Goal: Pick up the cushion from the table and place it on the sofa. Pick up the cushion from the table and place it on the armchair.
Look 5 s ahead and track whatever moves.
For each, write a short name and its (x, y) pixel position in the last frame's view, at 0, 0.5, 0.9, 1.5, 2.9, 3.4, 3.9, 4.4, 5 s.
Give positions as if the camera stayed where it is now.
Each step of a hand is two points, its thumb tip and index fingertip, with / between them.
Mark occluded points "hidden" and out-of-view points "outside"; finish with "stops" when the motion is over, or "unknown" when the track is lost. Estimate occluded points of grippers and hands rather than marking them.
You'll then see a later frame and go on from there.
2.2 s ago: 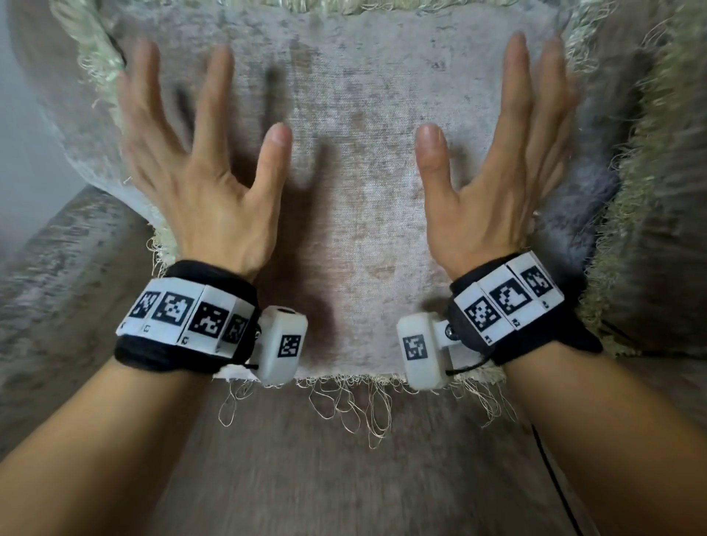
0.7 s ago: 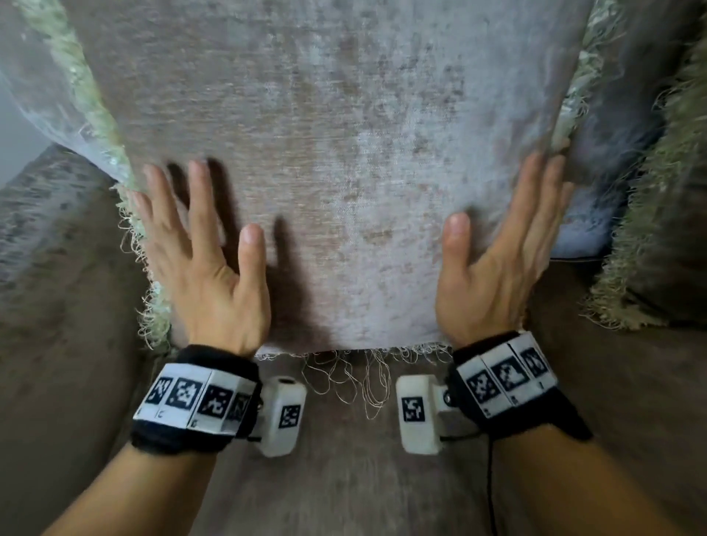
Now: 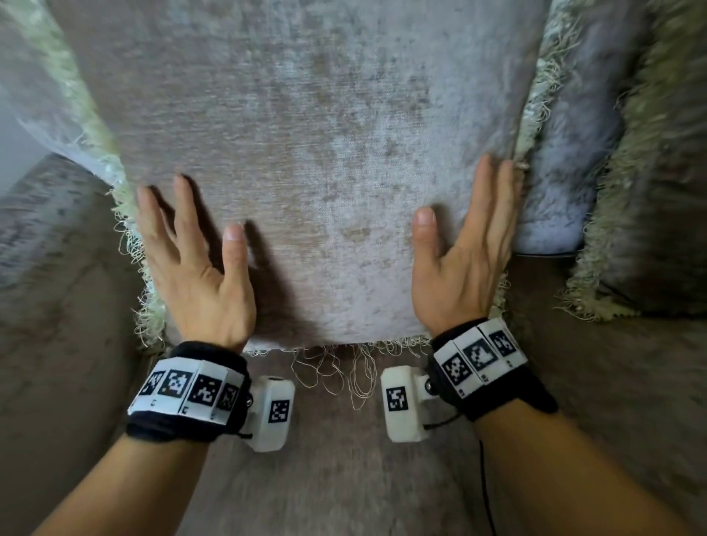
left hand: (228, 225)/(175, 185) (282, 193)/(237, 130) unknown
right hand: (428, 208)/(492, 164) (514, 187)/(595, 114) unknown

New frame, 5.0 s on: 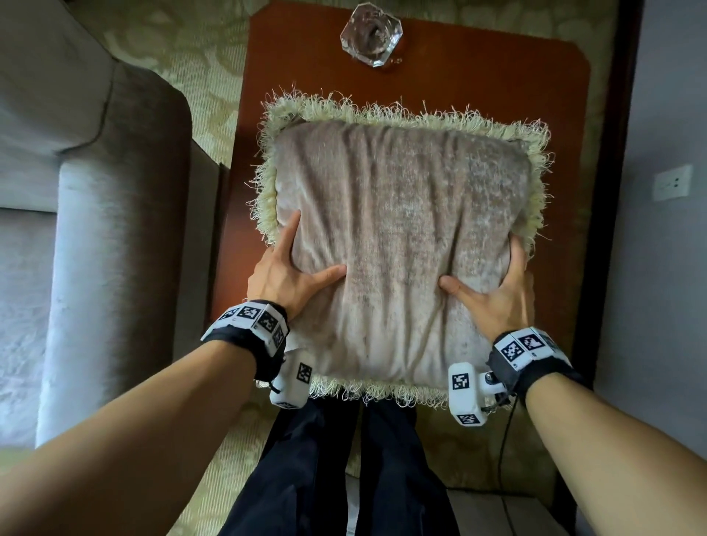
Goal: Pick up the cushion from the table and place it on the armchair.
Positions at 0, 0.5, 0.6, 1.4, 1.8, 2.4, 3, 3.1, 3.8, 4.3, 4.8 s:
wrinkled taupe fringed velvet cushion: (398, 249) (352, 263) (300, 267) outside outside outside outside outside outside outside outside
left hand: (344, 267)/(297, 211) (252, 328)/(152, 237) (161, 387)/(19, 276) unknown
right hand: (446, 279)/(512, 235) (432, 314)/(533, 219) (388, 334)/(509, 208) unknown

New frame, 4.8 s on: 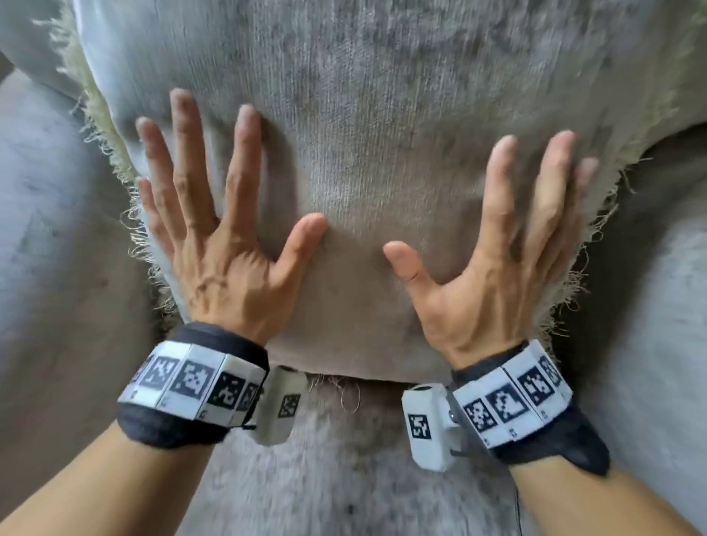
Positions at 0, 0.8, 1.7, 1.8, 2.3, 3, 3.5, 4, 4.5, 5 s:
wrinkled taupe fringed velvet cushion: (370, 160) (378, 68) (384, 106) (373, 134) (368, 176) (396, 106) (403, 138) (415, 155) (428, 23) (416, 74)
left hand: (320, 205)/(241, 118) outside (287, 155)/(201, 84) (295, 178)/(219, 114) (287, 232)/(219, 172) outside outside outside outside (158, 88)/(139, 73)
right hand: (389, 235)/(503, 150) (421, 20)/outside (483, 182)/(583, 133) (446, 195)/(539, 146) (446, 264)/(520, 230) (542, 291)/(576, 298) (557, 295)/(543, 329) (560, 273)/(506, 315) outside/(675, 187) outside/(701, 111)

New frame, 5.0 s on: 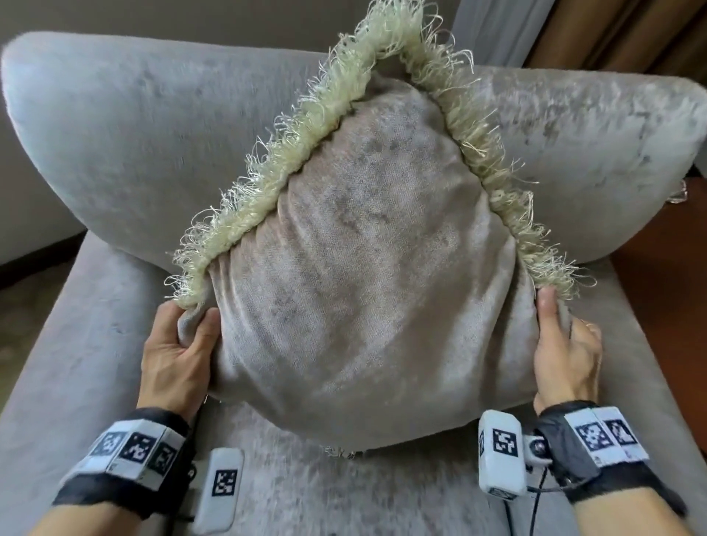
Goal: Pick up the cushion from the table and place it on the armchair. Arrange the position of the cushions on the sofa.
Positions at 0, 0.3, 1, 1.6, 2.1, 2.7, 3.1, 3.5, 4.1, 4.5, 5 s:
wrinkled taupe fringed velvet cushion: (370, 271) (369, 266) (365, 256) (358, 286) (358, 286) hidden hidden hidden hidden hidden hidden
left hand: (220, 308)/(213, 311) (217, 299)/(206, 295) (201, 261)/(180, 257) (164, 250)/(169, 267) unknown
right hand: (553, 289)/(532, 302) (546, 284)/(532, 301) (546, 287)/(561, 280) (666, 279)/(618, 276) unknown

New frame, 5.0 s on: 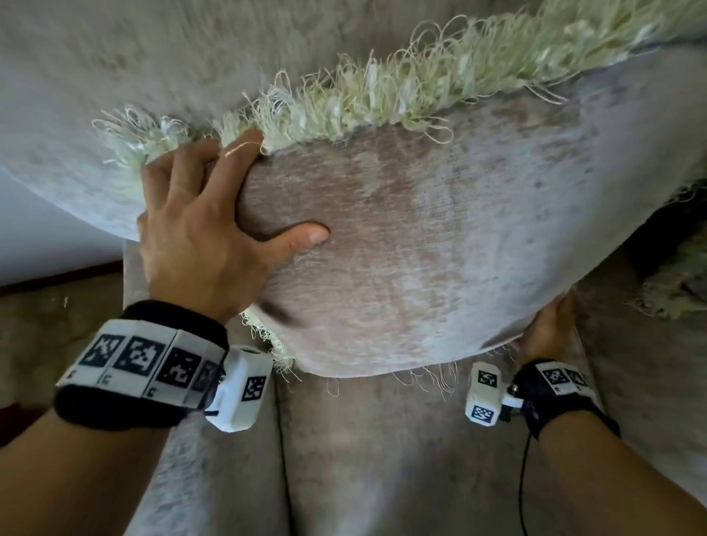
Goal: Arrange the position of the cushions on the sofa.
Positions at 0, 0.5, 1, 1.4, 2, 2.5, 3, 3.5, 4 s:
pale taupe fringed velvet cushion with loose threads: (425, 227) (448, 210) (443, 156) (431, 175) (412, 181) (412, 237) stops
left hand: (326, 226)/(255, 147) (306, 220)/(261, 204) (254, 280)/(235, 278) (241, 264)/(244, 272) (226, 253)/(225, 266) (226, 223)/(210, 209) unknown
right hand: (566, 282)/(550, 279) (555, 266)/(525, 265) outside outside (687, 152)/(659, 185) outside unknown

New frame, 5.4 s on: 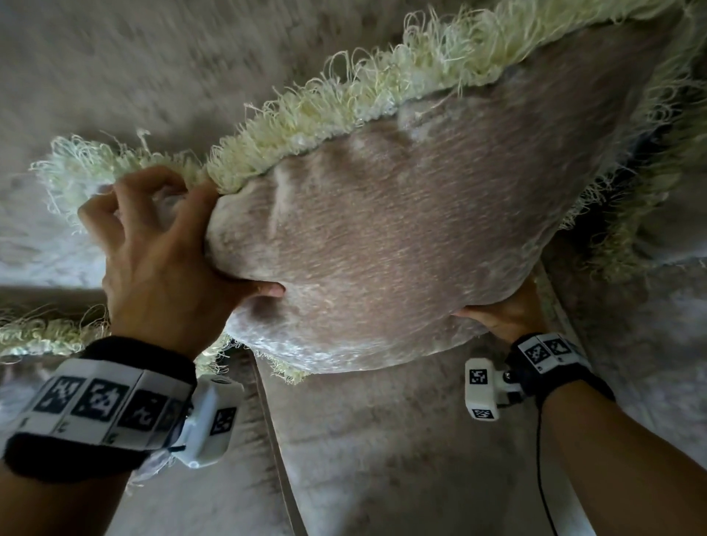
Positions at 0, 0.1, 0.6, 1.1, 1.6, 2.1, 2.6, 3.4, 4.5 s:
darker brown fringed velvet cushion: (414, 216) (418, 210) (406, 186) (343, 173) (338, 175) (337, 173) (358, 239) stops
left hand: (287, 291)/(226, 214) (291, 283)/(228, 221) (233, 285)/(177, 268) (232, 355)/(177, 326) (231, 303)/(179, 307) (221, 297)/(164, 282) (127, 325)/(84, 251) unknown
right hand: (446, 312)/(493, 256) (442, 309)/(484, 261) (484, 300)/(514, 239) (519, 262)/(555, 149) (491, 267)/(533, 167) (502, 270)/(572, 129) (586, 276)/(705, 76) unknown

